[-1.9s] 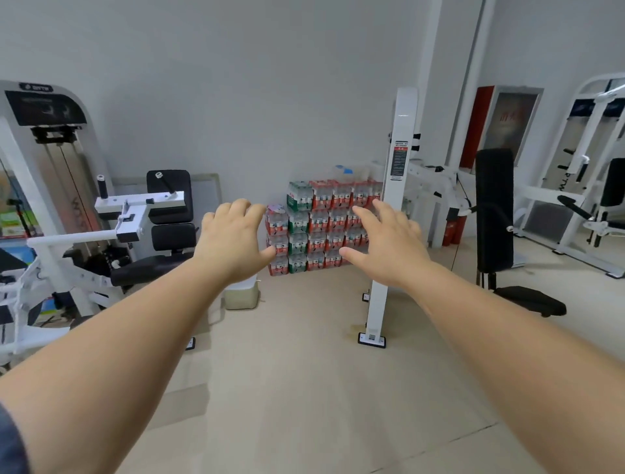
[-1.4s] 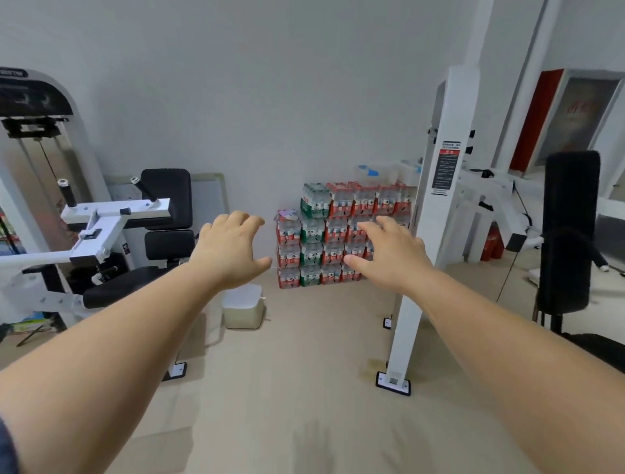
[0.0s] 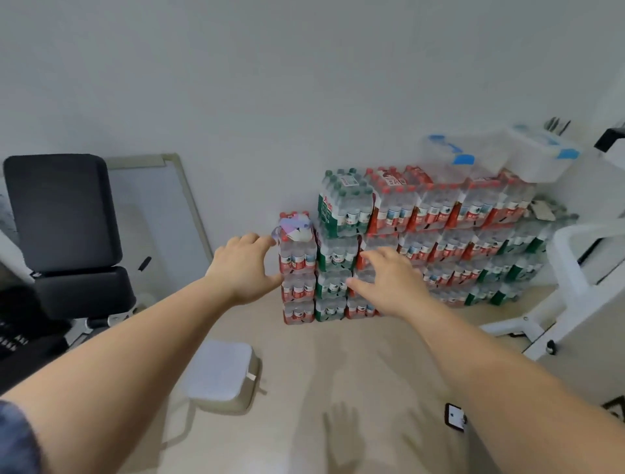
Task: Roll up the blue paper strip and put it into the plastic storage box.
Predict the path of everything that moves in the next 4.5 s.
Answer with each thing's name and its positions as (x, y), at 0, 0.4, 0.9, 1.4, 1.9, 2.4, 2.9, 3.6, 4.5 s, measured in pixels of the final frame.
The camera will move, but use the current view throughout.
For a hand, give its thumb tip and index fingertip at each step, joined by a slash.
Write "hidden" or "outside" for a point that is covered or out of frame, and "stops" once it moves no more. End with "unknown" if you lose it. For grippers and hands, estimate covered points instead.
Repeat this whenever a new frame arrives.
blue paper strip: (294, 224) (294, 224) (294, 224) (294, 224) (291, 224) (287, 208) (286, 174) (340, 140) (346, 187)
left hand: (285, 272)/(274, 240) (290, 230)/(283, 213) (288, 204)/(281, 199) (292, 206)/(286, 205) (291, 227)/(290, 223) (287, 201)/(289, 198) (286, 161)/(284, 161) (338, 129)/(339, 130) (339, 169)/(338, 172)
right hand: (346, 277)/(362, 251) (325, 231)/(334, 218) (303, 204)/(310, 202) (300, 210)/(306, 212) (293, 215)/(299, 222) (290, 199)/(290, 201) (293, 162)/(292, 158) (343, 129)/(346, 129) (343, 169)/(345, 168)

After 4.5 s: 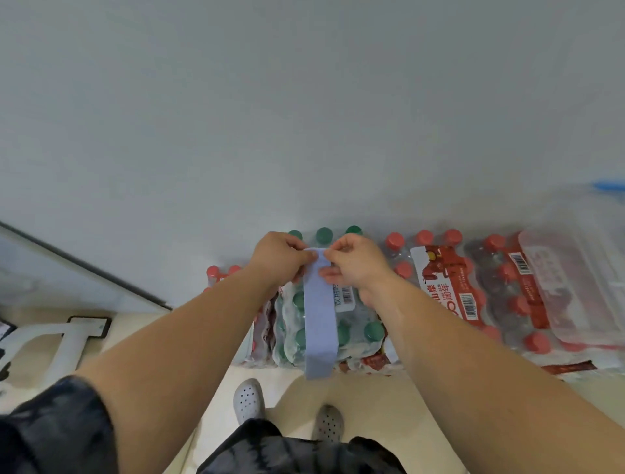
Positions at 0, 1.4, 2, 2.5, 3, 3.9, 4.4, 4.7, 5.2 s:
blue paper strip: (320, 315) (317, 292) stops
white paper strip: (244, 347) (242, 331) (228, 325) (219, 311) (342, 390) (426, 318) (423, 306) (424, 287) (424, 287)
left hand: (314, 255)/(309, 261) (226, 298)/(228, 306) (221, 295)/(219, 298) (197, 306)/(200, 301) (331, 357)/(335, 344) (410, 278)/(415, 275) (405, 250)/(403, 248) (377, 257)/(365, 268) (228, 313)/(221, 320)
right hand: (325, 252)/(330, 253) (247, 297)/(251, 297) (237, 299)/(237, 297) (222, 307)/(221, 312) (359, 361)/(357, 367) (431, 278)/(434, 278) (427, 254)/(437, 258) (400, 248)/(406, 258) (239, 316)/(241, 316)

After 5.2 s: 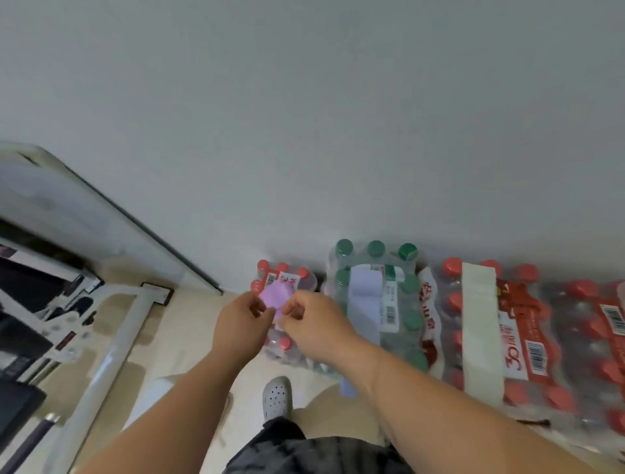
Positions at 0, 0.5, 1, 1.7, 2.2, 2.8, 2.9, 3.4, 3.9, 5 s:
blue paper strip: (364, 311) (364, 311) (364, 311) (364, 311) (364, 311) (364, 311) (364, 311) (364, 311) (364, 311) (367, 337)
pink-purple paper strip: (276, 295) (262, 300) (271, 303) (239, 298) (203, 306) (375, 447) (391, 444) (409, 360) (403, 328) (404, 337)
left hand: (271, 309)/(264, 315) (239, 307)/(237, 303) (249, 314)/(241, 316) (214, 300)/(206, 298) (218, 277)/(203, 276) (395, 393)/(384, 412) (415, 392)/(399, 401) (406, 305)/(402, 311) (400, 255)/(400, 260) (368, 281)/(363, 286)
right hand: (281, 315)/(282, 316) (267, 312)/(266, 300) (253, 326)/(260, 311) (224, 302)/(237, 276) (209, 288)/(209, 304) (392, 435)/(389, 431) (412, 437)/(409, 439) (422, 340)/(429, 359) (414, 293)/(414, 299) (403, 312)/(402, 287)

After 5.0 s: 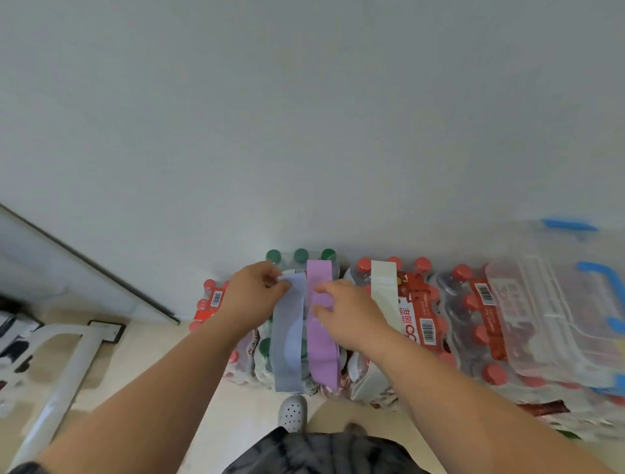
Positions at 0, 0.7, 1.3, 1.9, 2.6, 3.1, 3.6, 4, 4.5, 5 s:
blue paper strip: (287, 330) (259, 375) outside outside outside outside outside outside outside outside
pink-purple paper strip: (321, 327) (282, 318) stops
left hand: (284, 281)/(281, 285) (246, 343)/(252, 335) (139, 422)/(140, 423) (125, 443)/(134, 433) (107, 451)/(74, 468) (92, 448)/(70, 457) (89, 450)/(71, 461) (93, 446)/(76, 456) (91, 450)/(55, 469) (88, 450)/(57, 467)
right hand: (313, 303)/(316, 283) (269, 330)/(265, 327) (161, 426)/(145, 435) (146, 441)/(139, 433) (127, 454)/(106, 464) (96, 465)/outside (105, 460)/(74, 473) (106, 450)/(84, 447) (103, 454)/(71, 456) (81, 463)/(65, 450)

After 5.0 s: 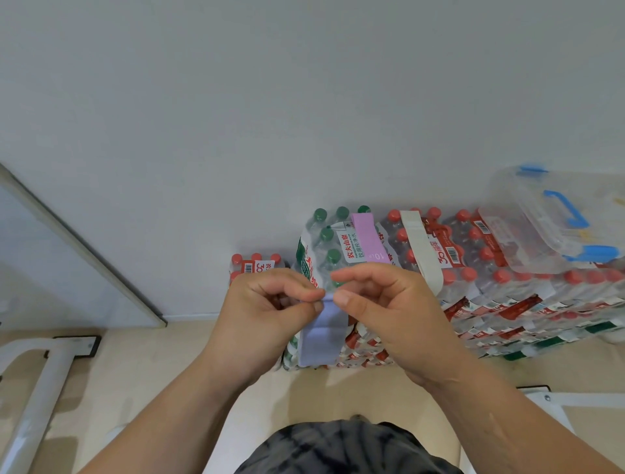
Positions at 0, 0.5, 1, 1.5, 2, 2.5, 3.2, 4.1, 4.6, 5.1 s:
blue paper strip: (323, 332) (332, 341) (338, 329) (337, 331) (339, 323) (329, 320) (359, 326) (535, 333) (550, 322) (571, 324)
left hand: (315, 305)/(324, 298) (329, 303)/(326, 294) (327, 302)/(334, 295) (328, 296)/(337, 283) (328, 293)/(334, 277) (324, 290)/(330, 277) (353, 293)/(365, 286) (524, 305)/(531, 291) (547, 295)/(548, 282) (567, 302)/(566, 289)
right hand: (335, 297)/(333, 282) (338, 297)/(335, 292) (344, 293)/(345, 288) (346, 291)/(347, 287) (342, 286)/(345, 279) (340, 284)/(342, 282) (364, 294)/(367, 286) (525, 298)/(534, 292) (541, 295)/(553, 282) (551, 289)/(557, 277)

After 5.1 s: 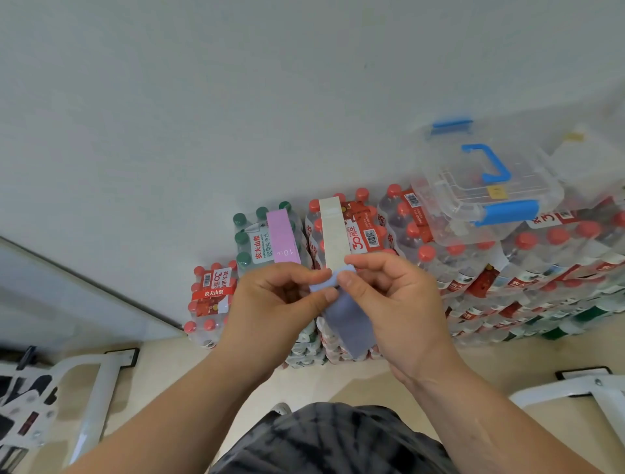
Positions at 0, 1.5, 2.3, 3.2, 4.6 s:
blue paper strip: (347, 313) (352, 324) (357, 317) (360, 312) (367, 311)
left hand: (332, 290)/(334, 275) (333, 292)/(337, 288) (339, 294)/(341, 274) (327, 274)/(335, 267) (347, 295)/(356, 271)
right hand: (341, 274)/(344, 260) (350, 298)/(368, 284) (355, 283)/(360, 272) (355, 298)/(368, 310) (362, 282)/(350, 290)

